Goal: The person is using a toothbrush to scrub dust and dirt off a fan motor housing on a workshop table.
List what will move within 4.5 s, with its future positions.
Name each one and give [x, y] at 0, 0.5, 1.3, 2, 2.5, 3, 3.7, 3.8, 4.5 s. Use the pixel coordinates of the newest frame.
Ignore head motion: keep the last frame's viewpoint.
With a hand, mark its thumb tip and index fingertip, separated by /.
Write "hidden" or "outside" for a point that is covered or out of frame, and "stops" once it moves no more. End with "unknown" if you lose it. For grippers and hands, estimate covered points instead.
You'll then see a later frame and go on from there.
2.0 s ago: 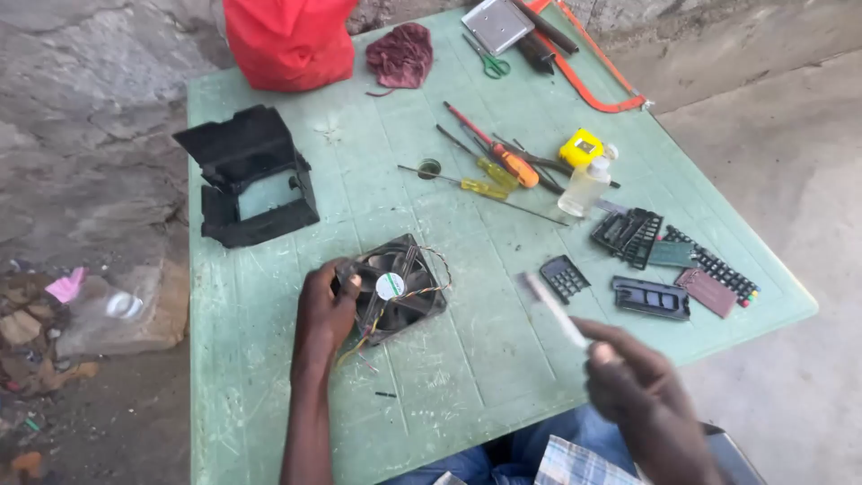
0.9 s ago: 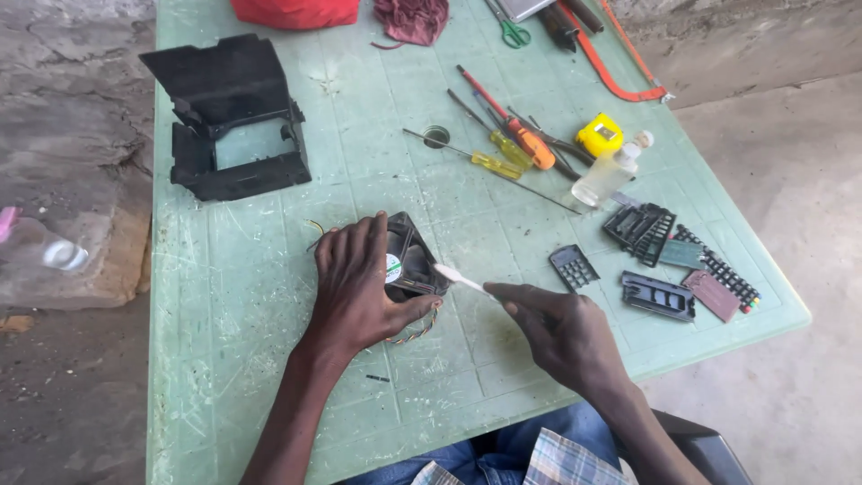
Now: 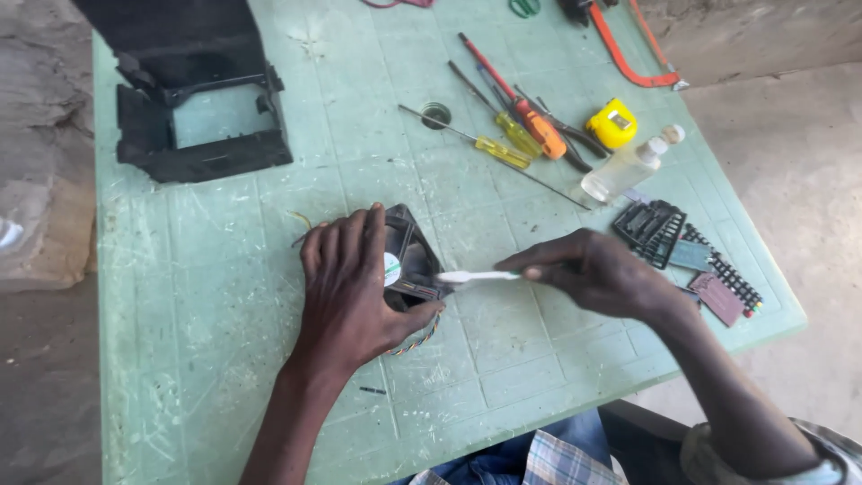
white and green toothbrush: [496, 275] [485, 239] [449, 257] [445, 240] [452, 209] [443, 251] [444, 255] [442, 242] [443, 262]
right hand: [525, 268]/[497, 269] [508, 221]/[485, 227] [453, 249]/[454, 248] [449, 231]/[451, 229] [455, 194]/[458, 191] [442, 239]/[451, 241] [439, 241]/[446, 246] [444, 233]/[447, 233] [449, 255]/[447, 253]

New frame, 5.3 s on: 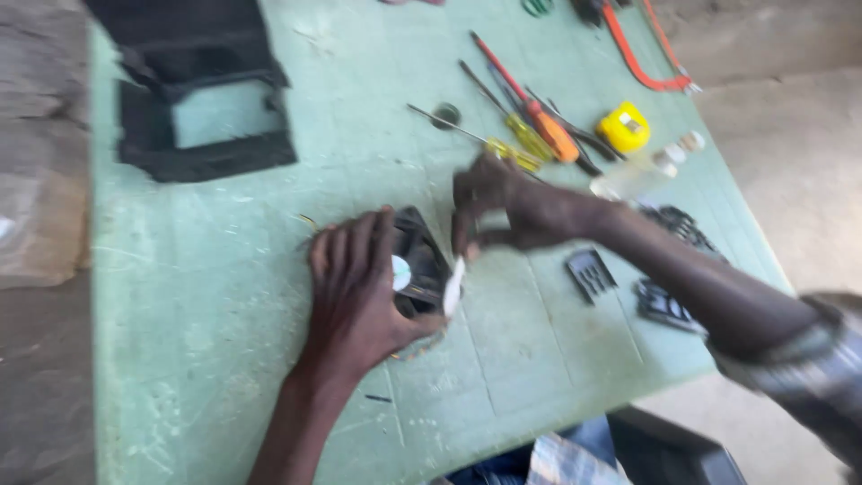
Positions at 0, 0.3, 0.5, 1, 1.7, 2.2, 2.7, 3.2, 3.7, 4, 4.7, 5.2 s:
white and green toothbrush: [459, 267] [464, 200] [504, 182] [500, 327] [488, 322] [492, 321] [545, 333] [527, 324] [509, 327] [435, 303] [515, 321] [526, 306]
left hand: [443, 324]/[391, 211] [443, 323]/[392, 216] [445, 322]/[388, 215] [430, 327]/[373, 225] [434, 324]/[373, 224] [435, 324]/[375, 224] [426, 326]/[374, 227] stops
right hand: [466, 255]/[463, 256] [484, 183]/[475, 181] [523, 189]/[522, 161] [523, 347]/[517, 317] [522, 336]/[508, 322] [531, 335]/[515, 327] [594, 358]/[568, 342] [566, 363]/[556, 337] [544, 354]/[532, 331] [472, 320]/[454, 305] [556, 350]/[537, 327] [576, 340]/[549, 319]

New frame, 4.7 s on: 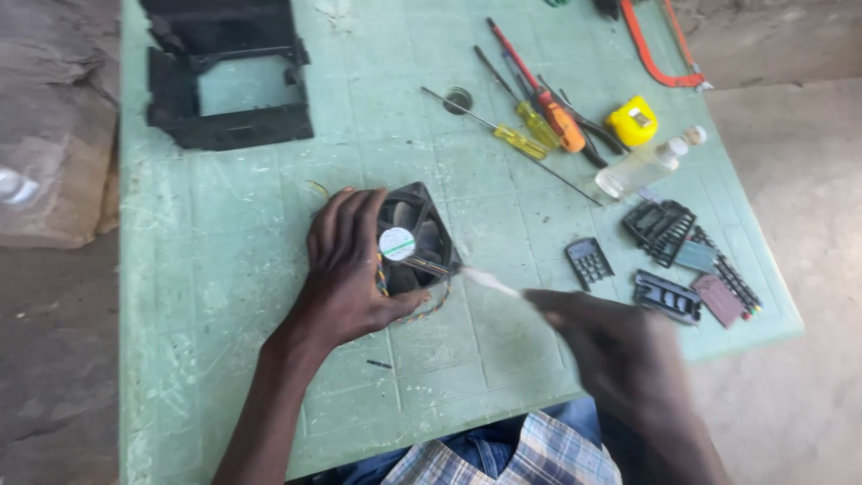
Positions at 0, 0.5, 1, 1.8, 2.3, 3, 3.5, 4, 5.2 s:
black square cooling fan with wires: [400, 244] [400, 243] [401, 244] [414, 239] [414, 240] [414, 243] [399, 257] [404, 259] [425, 266]
white and green toothbrush: [512, 292] [523, 278] [481, 223] [436, 252] [436, 252] [443, 224] [478, 254] [451, 226] [489, 255]
left hand: [425, 297]/[385, 196] [427, 298]/[385, 196] [428, 299]/[386, 196] [457, 263]/[377, 200] [455, 265]/[380, 199] [457, 283]/[380, 202] [437, 322]/[380, 197] [435, 319]/[389, 206] [456, 327]/[417, 210]
right hand: [549, 320]/[533, 299] [568, 312]/[545, 291] [511, 242]/[495, 233] [463, 319]/[447, 255] [468, 326]/[448, 258] [487, 266]/[453, 229] [506, 285]/[491, 257] [484, 250]/[464, 232] [522, 289]/[501, 267]

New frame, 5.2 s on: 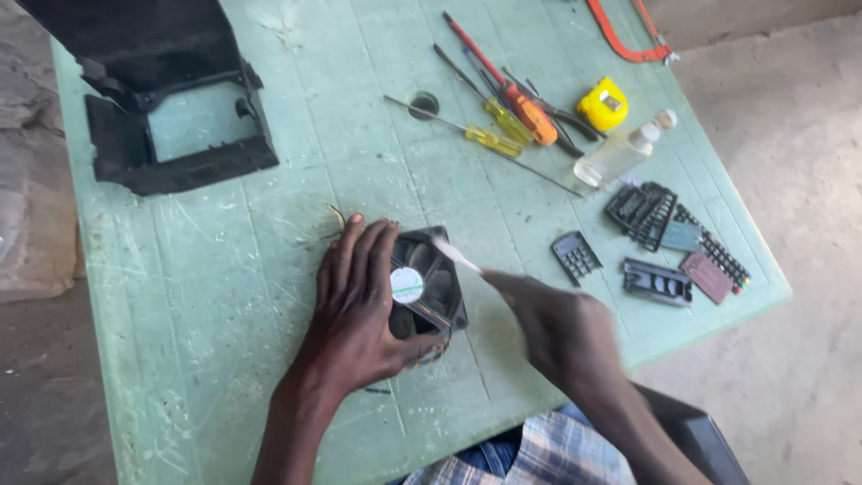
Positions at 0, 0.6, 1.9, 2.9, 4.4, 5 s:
black square cooling fan with wires: [409, 284] [410, 285] [409, 279] [410, 295] [383, 285] [377, 282]
white and green toothbrush: [473, 267] [500, 269] [494, 337] [517, 260] [407, 292] [400, 267]
left hand: [448, 341]/[394, 229] [452, 339]/[397, 228] [446, 331]/[392, 227] [340, 361]/[338, 355] [426, 320]/[323, 272] [424, 310]/[318, 268]
right hand: [510, 298]/[486, 278] [517, 312]/[504, 277] [533, 374]/[502, 344] [544, 298]/[524, 266] [458, 350]/[417, 302] [450, 304]/[412, 274]

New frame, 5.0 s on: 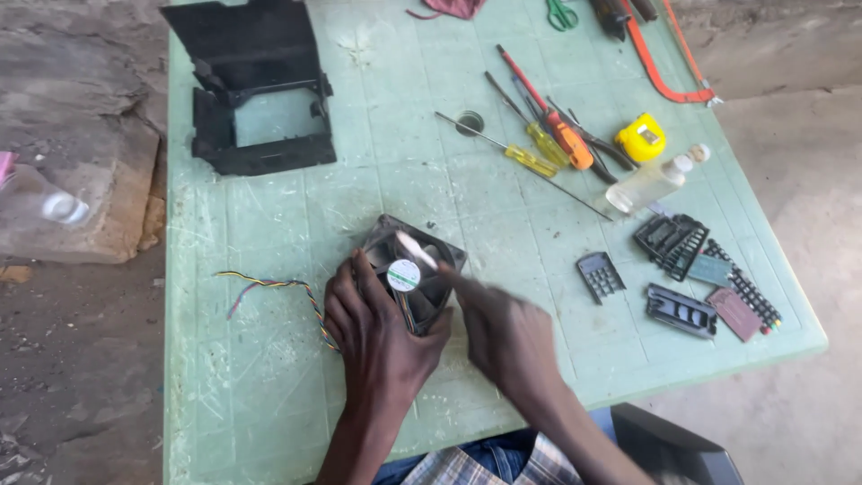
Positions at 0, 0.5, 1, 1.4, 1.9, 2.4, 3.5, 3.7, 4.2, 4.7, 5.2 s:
black square cooling fan with wires: [407, 273] [409, 274] [421, 288] [421, 287] [421, 289] [421, 288] [422, 288] [423, 288] [423, 288] [424, 287] [431, 292]
white and green toothbrush: [430, 261] [445, 212] [463, 300] [471, 282] [516, 272] [471, 295] [483, 290] [498, 255] [538, 209] [520, 253] [484, 240]
left hand: [446, 307]/[357, 253] [451, 312]/[363, 250] [435, 359]/[364, 238] [427, 349]/[357, 239] [425, 352]/[364, 244] [424, 352]/[363, 243] [426, 350]/[364, 244] [426, 349]/[365, 243] [427, 350]/[363, 243] [427, 349]/[363, 241] [428, 355]/[372, 241]
right hand: [471, 301]/[440, 269] [476, 257]/[453, 217] [507, 332]/[482, 308] [510, 292]/[488, 279] [580, 278]/[534, 263] [513, 297]/[508, 311] [525, 282]/[493, 282] [545, 255]/[515, 251] [570, 219]/[554, 205] [577, 259]/[531, 247] [522, 239]/[496, 237]

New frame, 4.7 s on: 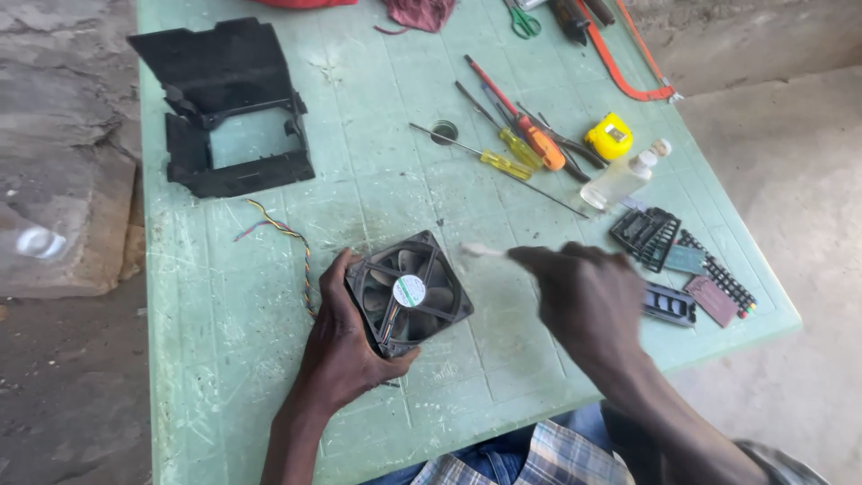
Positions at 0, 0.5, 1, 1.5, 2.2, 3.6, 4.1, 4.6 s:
white and green toothbrush: [501, 253] [464, 242] [418, 261] [433, 278] [394, 263] [393, 296] [406, 325] [418, 317]
right hand: [556, 254]/[511, 246] [501, 239]/[476, 239] [452, 260]/[430, 259] [481, 305]/[448, 282] [437, 300]/[403, 269] [444, 313]/[407, 301] [448, 336]/[417, 327] [464, 331]/[433, 311]

